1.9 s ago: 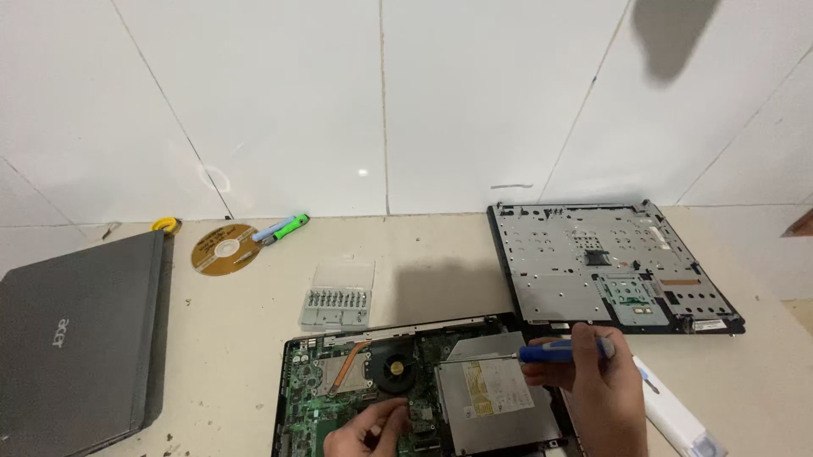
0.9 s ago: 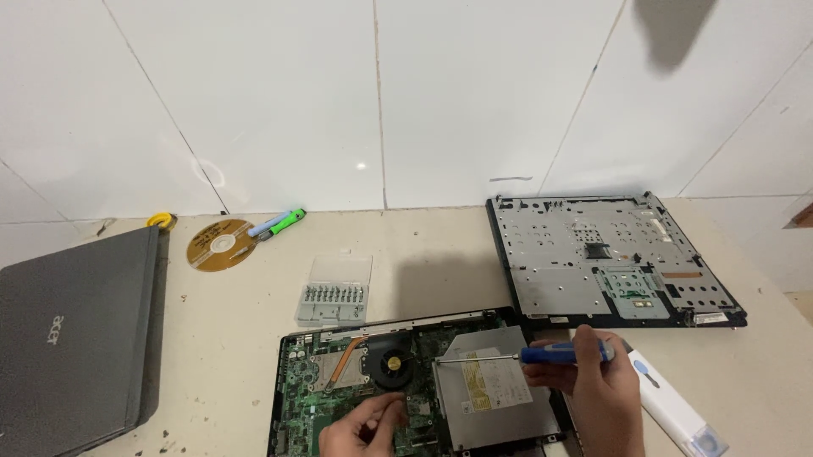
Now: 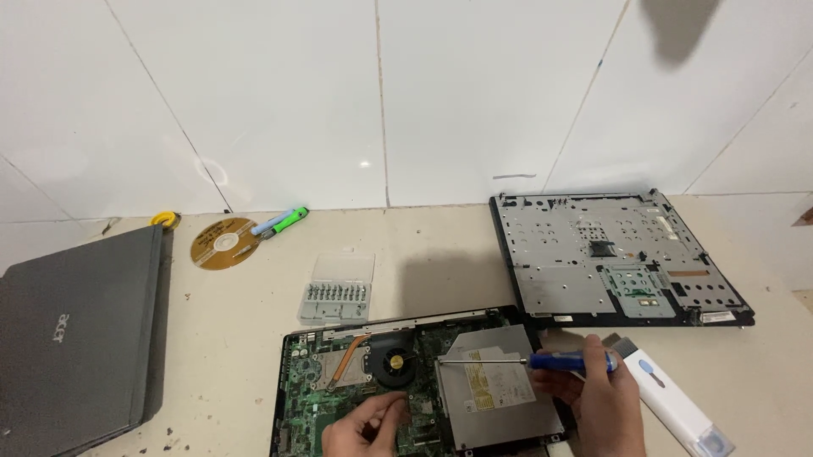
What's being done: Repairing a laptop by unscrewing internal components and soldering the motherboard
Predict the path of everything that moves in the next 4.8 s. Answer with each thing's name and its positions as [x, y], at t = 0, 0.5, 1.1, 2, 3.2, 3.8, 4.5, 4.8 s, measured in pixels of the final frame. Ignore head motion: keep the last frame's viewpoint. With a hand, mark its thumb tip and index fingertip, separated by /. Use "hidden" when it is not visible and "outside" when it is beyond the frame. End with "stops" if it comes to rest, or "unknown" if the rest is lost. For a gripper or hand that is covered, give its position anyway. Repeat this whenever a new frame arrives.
blue-handled screwdriver: [539, 362] [539, 362] [544, 359] [514, 347] [503, 350] stops
left hand: [398, 410]/[402, 401] [430, 382]/[424, 368] [432, 370]/[433, 370] stops
right hand: [600, 339]/[575, 350] [600, 341]/[570, 351] [604, 334]/[587, 345] [534, 323]/[544, 330] [517, 329]/[534, 326] [501, 330]/[516, 327] stops

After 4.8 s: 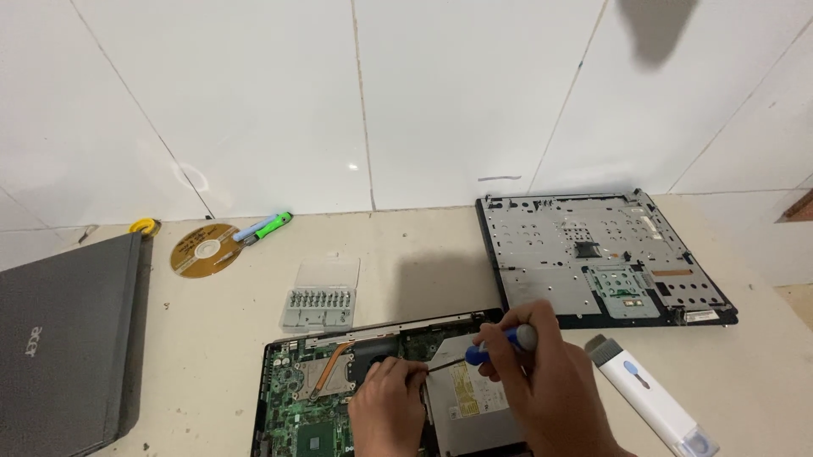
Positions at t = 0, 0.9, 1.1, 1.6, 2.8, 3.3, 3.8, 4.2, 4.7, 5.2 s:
blue-handled screwdriver: [479, 353] [491, 345] [504, 340] [509, 340] [504, 340] [500, 333] [502, 332] [492, 331] [484, 331] [469, 336]
right hand: [485, 335]/[502, 331] [505, 323]/[518, 322] [538, 304]/[540, 316] [544, 301]/[546, 316] [533, 303]/[538, 314] [526, 290]/[530, 306] [529, 293]/[534, 305] [514, 290]/[520, 304] [500, 292]/[509, 302] [474, 305]/[487, 307]

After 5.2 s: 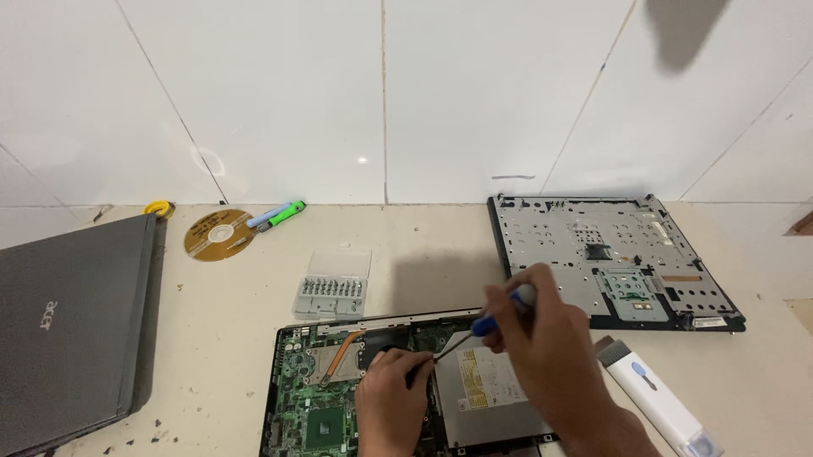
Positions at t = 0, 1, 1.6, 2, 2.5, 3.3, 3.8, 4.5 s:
blue-handled screwdriver: [484, 326] [541, 322] [536, 326] [536, 329] [534, 331] [533, 330] stops
right hand: [491, 296]/[503, 298] [600, 277]/[579, 302] [592, 285]/[571, 306] [596, 289]/[574, 305] [591, 297]/[574, 312] [588, 294]/[573, 311] [579, 287]/[571, 309] [579, 289]/[572, 308]

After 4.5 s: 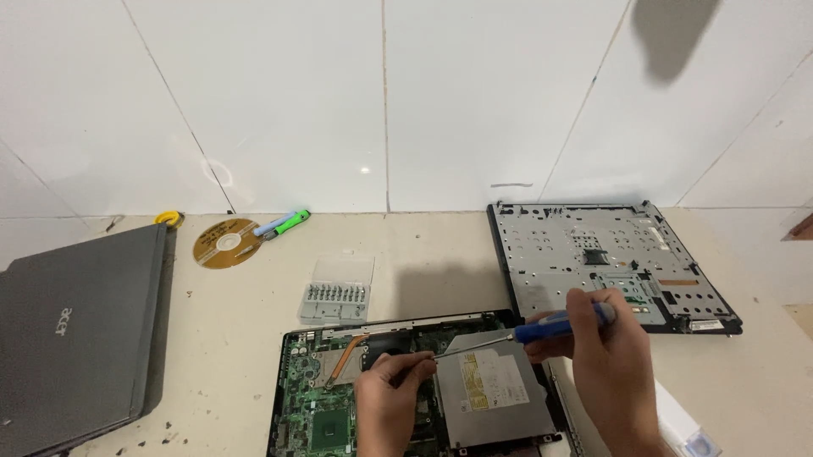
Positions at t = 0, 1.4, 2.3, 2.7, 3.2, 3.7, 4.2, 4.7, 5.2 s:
blue-handled screwdriver: [527, 334] [528, 336] [528, 332] [509, 333] [505, 332] [503, 332] [474, 327] [455, 323] [458, 324]
left hand: [429, 367]/[431, 361] [436, 371]/[434, 371] [420, 372]/[419, 357] [417, 366]/[412, 355] [419, 367]/[416, 354] [420, 368]/[418, 356] [419, 366]/[422, 353] [437, 374]/[438, 362] [432, 368]/[438, 365]
right hand: [577, 295]/[571, 313] [575, 295]/[568, 313] [572, 293]/[568, 309] [532, 296]/[540, 308] [526, 294]/[532, 307] [522, 295]/[532, 306] [473, 298]/[487, 304] [439, 290]/[468, 303] [439, 292]/[468, 304]

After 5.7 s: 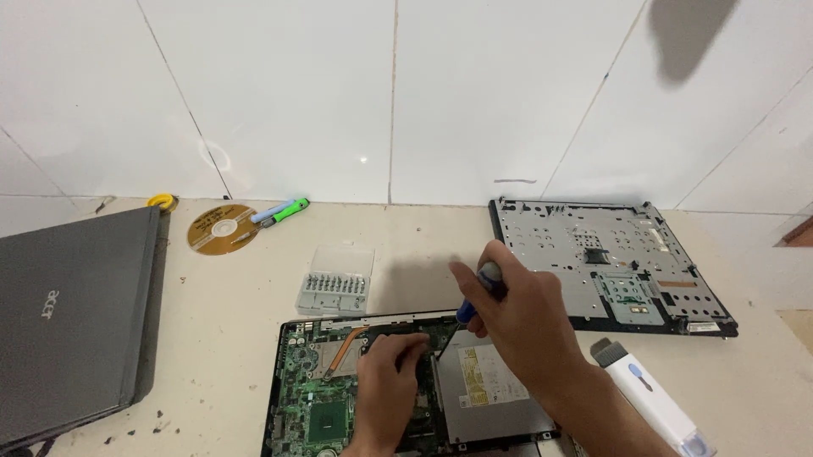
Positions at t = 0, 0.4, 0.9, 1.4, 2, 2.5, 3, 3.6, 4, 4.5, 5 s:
blue-handled screwdriver: [466, 311] [468, 311] [468, 310] [465, 312] [465, 315] [470, 314] [467, 317] [459, 310] [469, 311] [517, 295] [521, 272]
left hand: [422, 351]/[427, 341] [420, 350]/[427, 343] [426, 353]/[432, 347] [432, 358]/[435, 347] [432, 361]/[431, 349] [431, 356]/[433, 345] [429, 356]/[431, 347] [430, 360]/[434, 345] [433, 361]/[436, 350] [400, 332]/[407, 324] [417, 340]/[412, 341]
right hand: [452, 276]/[478, 293] [455, 275]/[478, 287] [455, 274]/[476, 287] [453, 277]/[474, 291] [454, 283]/[476, 295] [464, 282]/[484, 296] [457, 289]/[478, 300] [447, 272]/[466, 274] [467, 287]/[485, 284] [541, 265]/[540, 277] [552, 245]/[539, 266]

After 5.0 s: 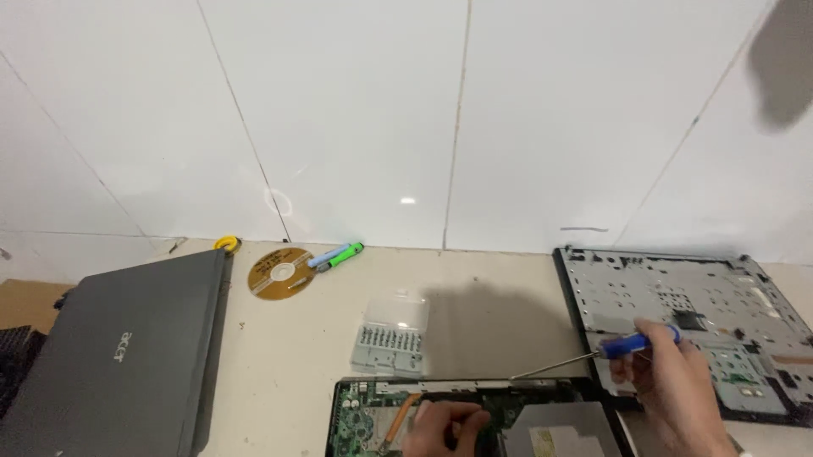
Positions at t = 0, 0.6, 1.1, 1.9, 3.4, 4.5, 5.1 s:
blue-handled screwdriver: [607, 350] [573, 369] [580, 360] [586, 370] [584, 373] stops
left hand: [481, 418]/[475, 419] [461, 418]/[459, 415] [408, 382]/[407, 365] [358, 341]/[346, 349] [395, 358]/[399, 354] [404, 370]/[424, 364] [443, 369]/[427, 352]
right hand: [646, 323]/[631, 346] [597, 318]/[589, 328] [603, 314]/[585, 326] [597, 325]/[582, 334] stops

